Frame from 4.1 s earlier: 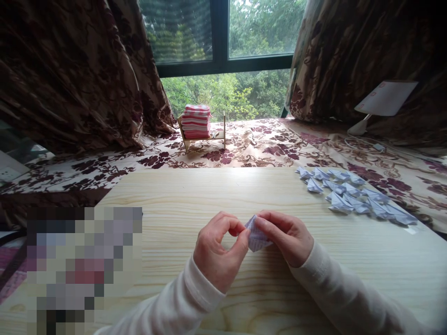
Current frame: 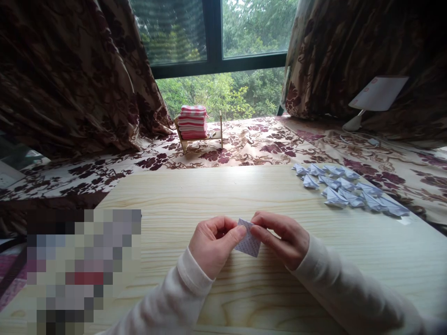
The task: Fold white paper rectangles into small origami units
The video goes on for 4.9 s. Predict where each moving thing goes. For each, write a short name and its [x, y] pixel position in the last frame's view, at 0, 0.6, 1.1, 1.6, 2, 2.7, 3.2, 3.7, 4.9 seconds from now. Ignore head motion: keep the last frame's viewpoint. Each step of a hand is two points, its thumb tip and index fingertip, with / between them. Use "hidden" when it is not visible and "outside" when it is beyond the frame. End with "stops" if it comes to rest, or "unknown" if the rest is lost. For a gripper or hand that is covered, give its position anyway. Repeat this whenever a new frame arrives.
white folded paper sheet: [249, 238] [251, 250] [248, 250] [245, 246] [247, 247] [249, 250] [247, 247] [251, 250] [243, 274]
left hand: [248, 228]/[245, 236] [251, 277]/[256, 251] [252, 274]/[251, 248] [251, 271]/[250, 248] [251, 270]/[251, 248] [244, 255]/[250, 242] [236, 245]/[239, 232] [251, 284]/[253, 251] [244, 304]/[243, 269]
right hand: [252, 229]/[256, 241] [255, 239]/[251, 234] [255, 248]/[245, 244] [249, 238]/[247, 242] [254, 240]/[248, 243] [259, 250]/[248, 242] [258, 249]/[248, 241] [272, 246]/[256, 236] [246, 264]/[243, 262]

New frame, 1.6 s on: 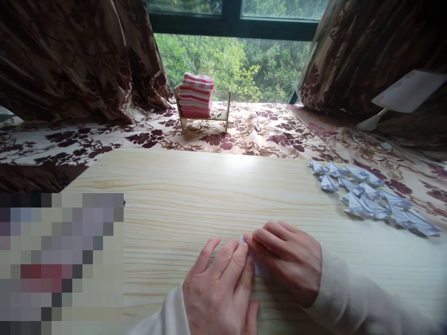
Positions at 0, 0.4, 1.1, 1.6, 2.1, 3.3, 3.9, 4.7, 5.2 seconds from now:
white folded paper sheet: [254, 258] [257, 260] [260, 264] [256, 259] [262, 265] [249, 293] [249, 293] [250, 244] [278, 232]
left hand: [262, 294]/[261, 261] [261, 292]/[261, 260] [255, 273]/[261, 254] [244, 256]/[246, 238] [261, 310]/[265, 266] outside/[249, 286] outside/[246, 290] [234, 252]/[240, 256] [255, 241]/[260, 249]
right hand: [263, 251]/[255, 251] [270, 255]/[257, 251] [274, 267]/[256, 250] [272, 265]/[257, 249] [287, 260]/[267, 244] [257, 284]/[249, 275] [267, 275]/[246, 247] [258, 254]/[250, 232] [296, 212]/[274, 218]

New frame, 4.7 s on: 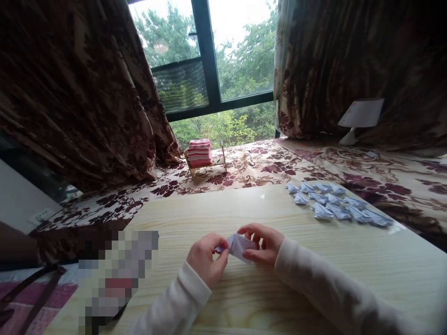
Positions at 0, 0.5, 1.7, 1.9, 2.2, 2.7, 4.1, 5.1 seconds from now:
white folded paper sheet: [237, 247] [247, 232] [239, 236] [238, 236] [241, 232] [228, 229] [244, 259] [242, 259]
left hand: [225, 250]/[230, 253] [234, 239]/[238, 244] [236, 231]/[238, 233] [237, 232]/[237, 236] [234, 229]/[232, 229] [223, 220]/[218, 218] [239, 254]/[243, 249] [240, 257]/[241, 251]
right hand: [245, 254]/[240, 240] [251, 217]/[249, 226] [252, 231]/[246, 214] [254, 230]/[249, 211] [252, 227]/[252, 234] [243, 237]/[248, 249] [250, 244]/[254, 249] [245, 249]/[240, 247]

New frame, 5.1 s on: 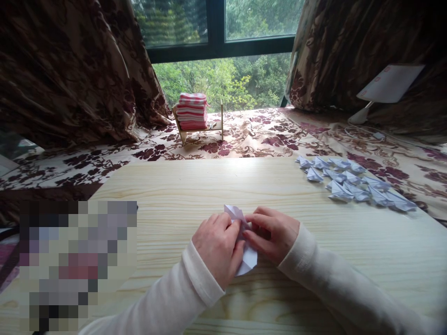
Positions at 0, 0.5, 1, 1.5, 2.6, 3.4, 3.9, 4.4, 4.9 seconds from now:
white folded paper sheet: [243, 241] [242, 242] [241, 243] [240, 243] [243, 247] [243, 251] [245, 253] stops
left hand: [241, 240]/[242, 231] [240, 242]/[238, 232] [241, 243]/[238, 232] [239, 243]/[238, 231] [240, 246]/[241, 233] [226, 226]/[228, 228] [232, 239]/[236, 233] [231, 240]/[238, 233] [233, 243]/[238, 235]
right hand: [248, 230]/[241, 227] [248, 226]/[243, 229] [246, 226]/[249, 233] [248, 234]/[239, 228] [259, 235]/[245, 238] [258, 234]/[244, 235] [261, 235]/[242, 234] [261, 235]/[241, 233] [257, 233]/[238, 232]

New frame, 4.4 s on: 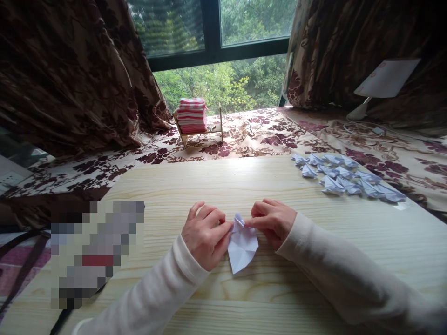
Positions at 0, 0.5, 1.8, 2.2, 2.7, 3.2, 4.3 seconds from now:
left hand: [230, 231]/[236, 226] [231, 234]/[236, 228] [232, 226]/[228, 228] [231, 224]/[229, 229] [230, 225]/[230, 229] [222, 233]/[232, 226] [244, 254]/[243, 231]

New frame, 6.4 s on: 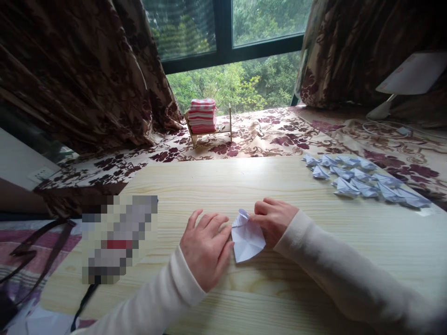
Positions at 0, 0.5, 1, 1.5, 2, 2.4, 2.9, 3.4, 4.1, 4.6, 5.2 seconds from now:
left hand: [235, 242]/[239, 228] [259, 252]/[255, 223] [245, 247]/[247, 224] [248, 246]/[250, 223] [249, 245]/[249, 222] [248, 245]/[248, 223] [248, 245]/[248, 223] [248, 246]/[248, 222] [248, 245]/[247, 226] stops
right hand: [257, 225]/[249, 223] [265, 226]/[246, 222] [258, 227]/[241, 224] [263, 226]/[241, 222] [258, 224]/[239, 219] [256, 215]/[238, 214] [255, 216]/[238, 215] [256, 216]/[243, 217] [248, 224]/[234, 215] [247, 229]/[235, 219] [248, 230]/[237, 220]

